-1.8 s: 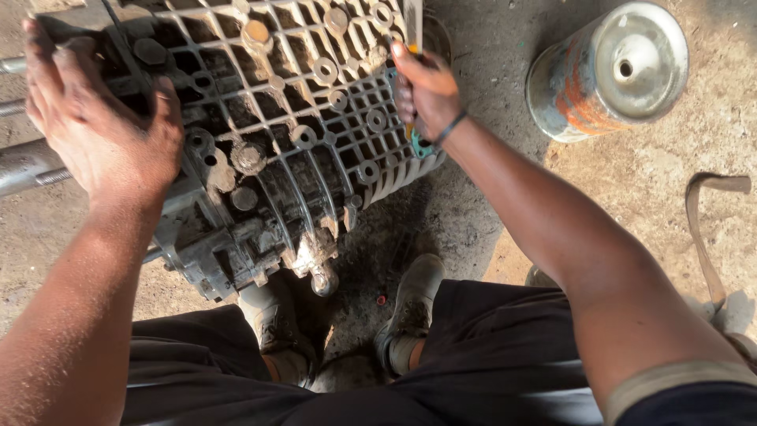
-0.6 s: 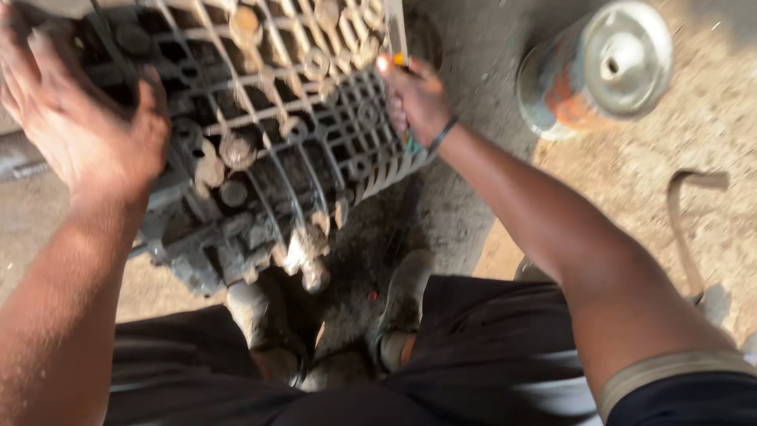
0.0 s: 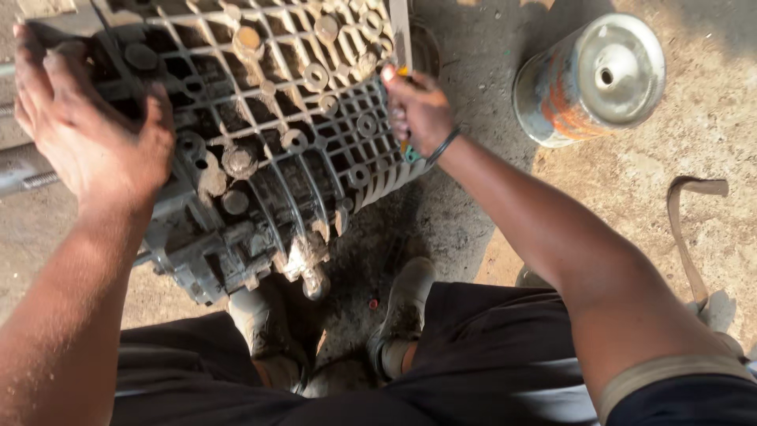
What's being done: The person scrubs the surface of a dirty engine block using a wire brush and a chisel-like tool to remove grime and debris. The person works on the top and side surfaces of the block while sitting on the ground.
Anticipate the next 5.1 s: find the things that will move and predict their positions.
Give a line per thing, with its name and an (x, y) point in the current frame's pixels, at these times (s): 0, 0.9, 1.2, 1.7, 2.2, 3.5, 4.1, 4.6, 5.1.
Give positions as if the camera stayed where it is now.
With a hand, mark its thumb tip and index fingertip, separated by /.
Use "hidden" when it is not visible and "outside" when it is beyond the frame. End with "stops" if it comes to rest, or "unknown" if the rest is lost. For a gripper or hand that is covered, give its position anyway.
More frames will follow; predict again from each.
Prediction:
flat metal scraper blade with yellow-orange end: (403, 71) (410, 64) (420, 54) (409, 72) (429, 46) (464, 175) (478, 149) (479, 132) (487, 133)
left hand: (128, 113)/(61, 64) (133, 119)/(77, 75) (132, 116)/(71, 68) (123, 115)/(78, 71) (126, 108)/(72, 65) (235, 153)/(175, 80) (148, 94)/(34, 25) (148, 108)/(68, 46) (151, 104)/(66, 41)
right hand: (389, 76)/(391, 91) (396, 70)/(399, 86) (407, 49)/(412, 84) (396, 70)/(406, 102) (398, 60)/(409, 68) (458, 182)/(471, 175) (434, 149)/(458, 154) (429, 145)/(454, 147) (439, 142)/(468, 139)

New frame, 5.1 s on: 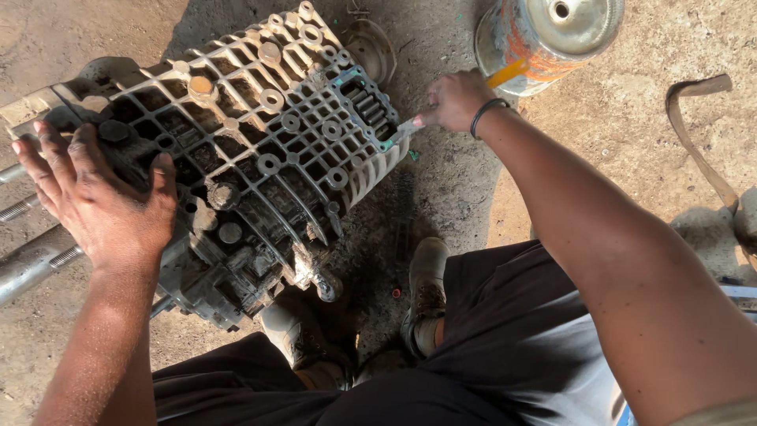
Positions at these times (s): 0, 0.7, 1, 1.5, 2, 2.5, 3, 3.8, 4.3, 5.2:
flat metal scraper blade with yellow-orange end: (455, 104) (453, 107) (450, 111) (446, 117) (425, 121) (370, 128) (370, 130) (373, 124) (376, 127) (394, 144)
left hand: (154, 174)/(76, 145) (153, 169)/(76, 142) (154, 171)/(70, 141) (154, 168)/(73, 137) (158, 171)/(78, 139) (165, 174)/(83, 138) (173, 175)/(93, 146) (171, 172)/(83, 141) (171, 171)/(90, 143) (171, 170)/(93, 142)
right hand: (414, 127)/(441, 115) (411, 119)/(430, 119) (409, 128)/(434, 118) (392, 146)/(422, 136) (382, 110)/(400, 104) (355, 125)/(361, 86) (352, 123)/(348, 112) (359, 116)/(356, 107) (357, 117)/(353, 107) (368, 116)/(367, 103)

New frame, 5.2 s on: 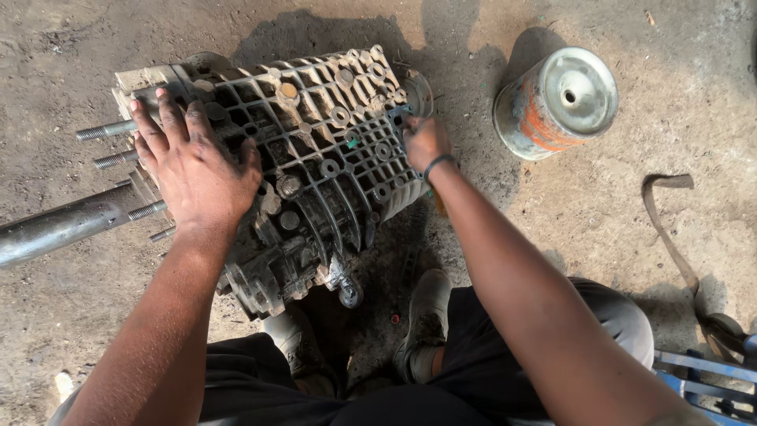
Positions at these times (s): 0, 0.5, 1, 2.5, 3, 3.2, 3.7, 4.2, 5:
flat metal scraper blade with yellow-orange end: (426, 163) (434, 167) (460, 145) (488, 177) (484, 166) (495, 171) (488, 179) (498, 189) (376, 257)
left hand: (247, 145)/(185, 106) (250, 147)/(183, 102) (247, 144)/(182, 100) (244, 142)/(172, 93) (232, 140)/(174, 94) (231, 138)/(173, 94) (230, 141)/(170, 92) (226, 137)/(160, 84) (216, 134)/(170, 90)
right hand: (409, 135)/(408, 124) (411, 133)/(412, 123) (435, 137)/(440, 120) (468, 187)/(458, 177) (475, 169)/(469, 168) (467, 171)/(468, 176) (456, 180)/(451, 184) (479, 191)/(454, 182) (381, 223)/(381, 229)

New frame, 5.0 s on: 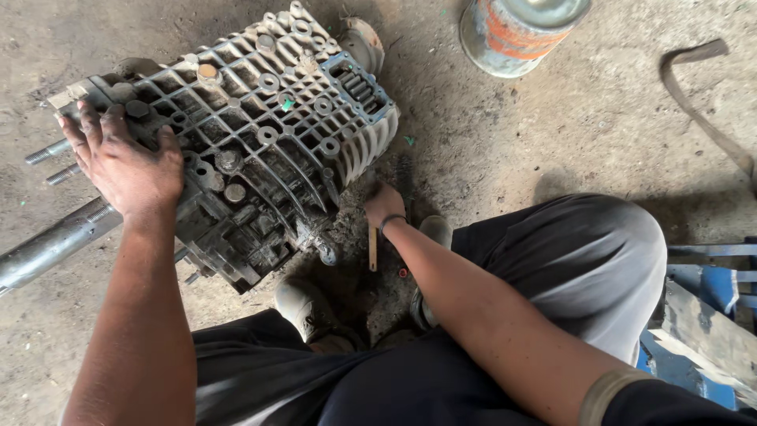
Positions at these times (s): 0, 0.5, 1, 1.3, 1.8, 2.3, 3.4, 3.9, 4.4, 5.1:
flat metal scraper blade with yellow-orange end: (373, 231) (364, 226) (379, 199) (383, 193) (386, 194) (387, 188) hidden hidden hidden (373, 207)
right hand: (369, 196)/(372, 203) (366, 185)/(366, 187) (375, 189)/(377, 179) (379, 176)/(381, 171) (379, 177)/(381, 180) (384, 178)/(383, 180) (382, 152)/(385, 148) (380, 165)/(380, 163) (380, 157)/(382, 160) (364, 195)/(360, 201)

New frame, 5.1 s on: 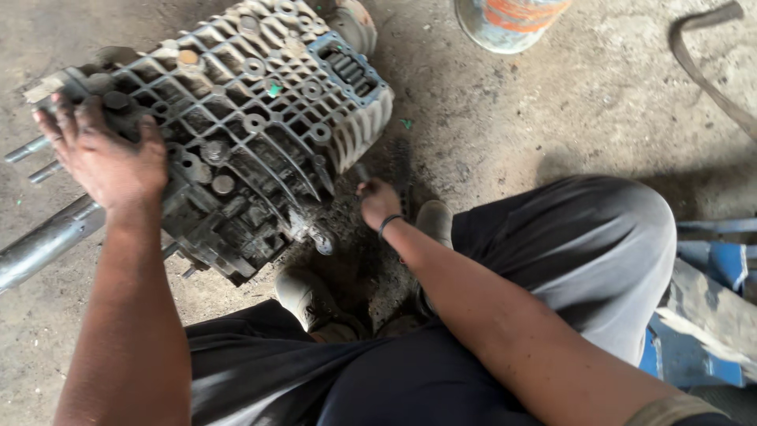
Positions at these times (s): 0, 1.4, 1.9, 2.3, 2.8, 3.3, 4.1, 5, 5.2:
flat metal scraper blade with yellow-orange end: (373, 195) (354, 201) (372, 231) (372, 220) (375, 220) (378, 225) (362, 205) hidden hidden
left hand: (143, 124)/(92, 103) (146, 130)/(96, 111) (157, 122)/(98, 103) (162, 130)/(103, 110) stops
right hand: (364, 183)/(359, 189) (331, 174)/(348, 192) (342, 186)/(342, 197) (341, 186)/(350, 197) (347, 176)/(356, 188) (345, 190)/(347, 193) (340, 183)/(344, 192) (316, 208)/(310, 218) (344, 201)/(338, 192)

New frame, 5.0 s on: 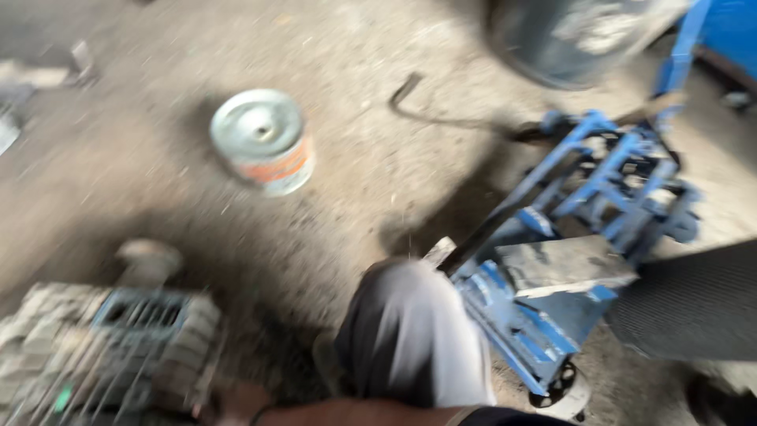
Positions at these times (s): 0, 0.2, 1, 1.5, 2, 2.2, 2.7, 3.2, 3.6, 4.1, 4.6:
flat metal scraper blade with yellow-orange end: hidden hidden (245, 343) (245, 344) (233, 362) (228, 370) (233, 341) (223, 331) (213, 334) (209, 335) (201, 332)
right hand: (208, 383)/(211, 394) (232, 356)/(225, 350) (216, 333)/(231, 345) (216, 336)/(232, 344) (230, 331)/(242, 341) (215, 350)/(226, 355) (214, 339)/(221, 338) (217, 336)/(223, 329) (221, 339)/(223, 334) (225, 332)/(223, 328) (219, 326)/(213, 323)

